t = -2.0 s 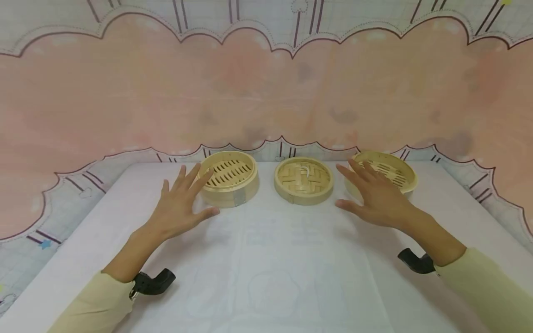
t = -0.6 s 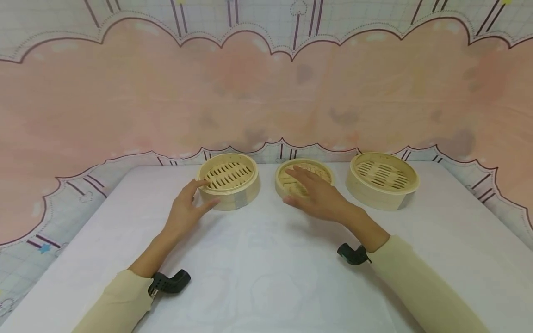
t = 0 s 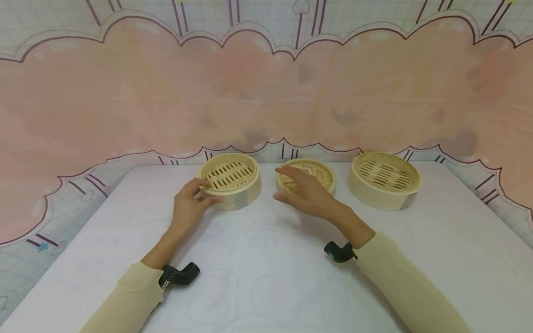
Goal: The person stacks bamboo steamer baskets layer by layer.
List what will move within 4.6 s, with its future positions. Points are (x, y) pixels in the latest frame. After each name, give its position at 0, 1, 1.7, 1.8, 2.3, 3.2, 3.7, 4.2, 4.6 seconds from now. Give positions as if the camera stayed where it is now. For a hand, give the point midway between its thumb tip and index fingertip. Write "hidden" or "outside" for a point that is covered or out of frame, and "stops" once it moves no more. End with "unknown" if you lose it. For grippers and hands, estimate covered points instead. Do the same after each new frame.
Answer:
bamboo steamer basket: (230, 179) (239, 181) (241, 192) (242, 193) (254, 204) (275, 221) (281, 226) stops
left hand: (209, 193) (210, 192) (209, 204) (211, 206) (221, 216) (241, 230) (248, 235) (249, 238) (252, 236)
right hand: (269, 182) (261, 177) (261, 192) (263, 195) (276, 207) (299, 230) (306, 236) stops

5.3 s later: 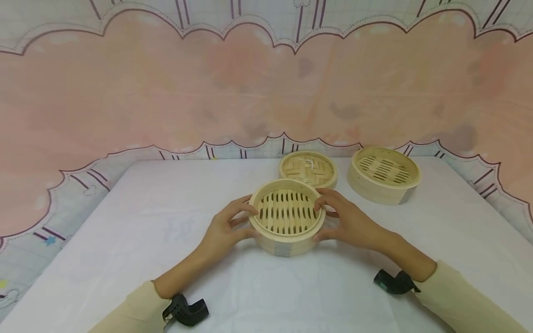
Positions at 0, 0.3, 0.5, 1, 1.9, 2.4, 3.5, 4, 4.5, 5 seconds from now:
bamboo steamer basket: (385, 174) (385, 174) (385, 174) (385, 174) (385, 174) (385, 174) (383, 174) (381, 173) (378, 171) (375, 161)
right hand: (309, 225) (321, 204) (339, 186) (368, 171) (396, 178) (395, 186) (389, 186) (388, 185) (387, 180) (386, 172)

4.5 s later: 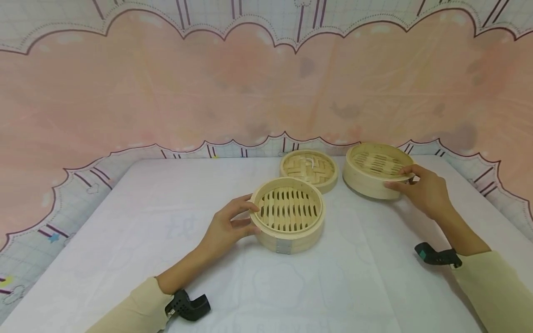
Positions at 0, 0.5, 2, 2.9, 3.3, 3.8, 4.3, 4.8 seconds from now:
bamboo steamer basket: (378, 169) (376, 159) (328, 177) (316, 180) (308, 181) (302, 183) (299, 184) (295, 188)
left hand: (253, 220) (253, 220) (253, 220) (253, 221) (251, 220) (251, 219) (248, 211) (247, 210)
right hand: (387, 178) (386, 171) (348, 189) (336, 193) (328, 193) (323, 194) (322, 196) (318, 200)

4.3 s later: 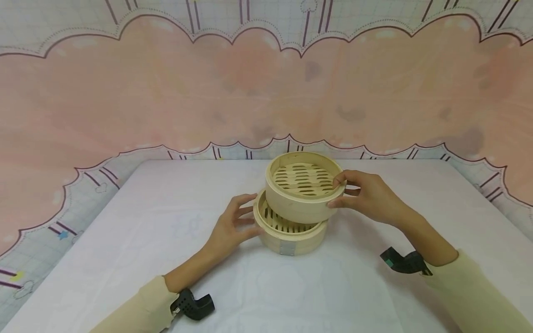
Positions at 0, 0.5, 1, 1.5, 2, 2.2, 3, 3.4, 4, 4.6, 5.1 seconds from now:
bamboo steamer basket: (304, 186) (300, 190) (295, 194) (294, 195) (292, 197) stops
right hand: (327, 198) (323, 202) (319, 205) (318, 206) (317, 209) (320, 203) (324, 192) (325, 195) (322, 203) (321, 206) (322, 199)

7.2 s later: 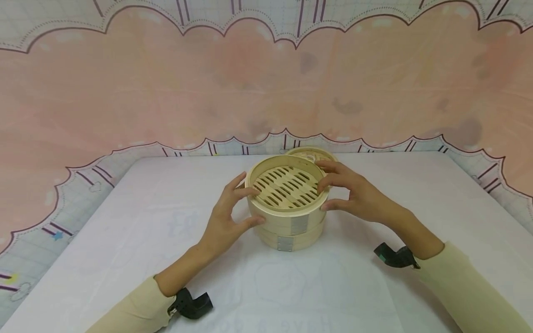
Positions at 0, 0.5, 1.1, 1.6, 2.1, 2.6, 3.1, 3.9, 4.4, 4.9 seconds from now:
right hand: (315, 201) (318, 190) (317, 194) (316, 196) (319, 198) (319, 199) (319, 198) (331, 165) (335, 168) (333, 173)

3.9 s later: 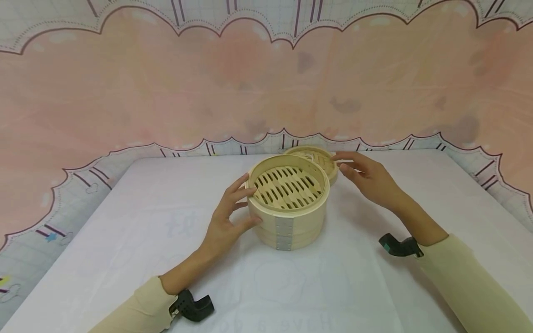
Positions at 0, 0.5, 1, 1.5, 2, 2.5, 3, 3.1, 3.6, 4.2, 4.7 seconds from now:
woven bamboo steamer lid: (316, 158) (316, 158) (316, 158) (316, 158) (316, 158) (316, 158) (319, 160) (320, 160) (325, 157) (329, 143) (330, 134)
right hand: (330, 165) (333, 168) (332, 173) (325, 171) (321, 178) (323, 180) (325, 178) (326, 175) (335, 166) (341, 155) (344, 148)

